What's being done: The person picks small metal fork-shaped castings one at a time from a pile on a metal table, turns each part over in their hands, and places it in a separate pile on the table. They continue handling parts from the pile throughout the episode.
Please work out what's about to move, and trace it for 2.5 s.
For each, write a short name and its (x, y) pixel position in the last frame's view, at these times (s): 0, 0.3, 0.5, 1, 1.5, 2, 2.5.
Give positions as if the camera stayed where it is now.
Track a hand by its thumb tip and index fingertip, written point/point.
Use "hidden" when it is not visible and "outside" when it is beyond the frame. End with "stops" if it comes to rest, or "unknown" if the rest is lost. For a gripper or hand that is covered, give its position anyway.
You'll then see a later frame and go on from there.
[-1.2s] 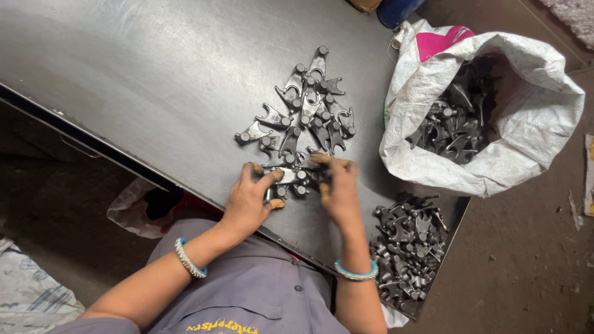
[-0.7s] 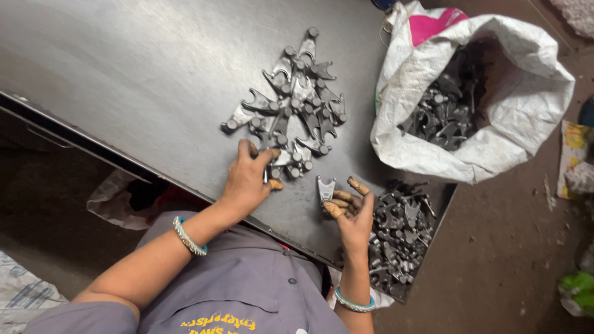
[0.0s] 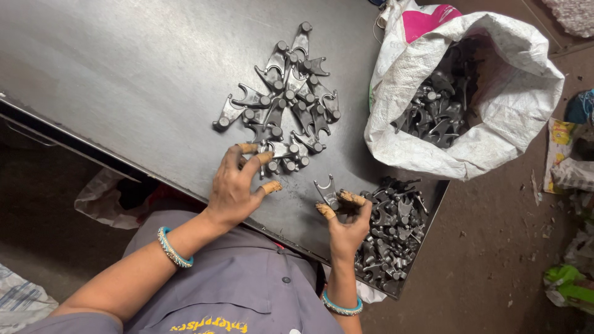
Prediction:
fork-shaped metal casting: (328, 194) (321, 197) (303, 200) (155, 172) hidden hidden hidden
fork-shaped metal casting: hidden hidden hidden (295, 162) (320, 170) (311, 184) (303, 192)
left hand: (277, 187)/(268, 154) (281, 195)/(286, 175) (288, 202)/(292, 188) (167, 183)/(164, 170) (89, 199)/(81, 200) (17, 121)/(5, 115) (282, 177)/(288, 169)
right hand: (323, 205)/(346, 197) (317, 210)/(338, 201) (301, 209)/(320, 196) (294, 178)/(314, 153) (307, 174)/(322, 164) (315, 198)/(340, 186) (313, 204)/(329, 188)

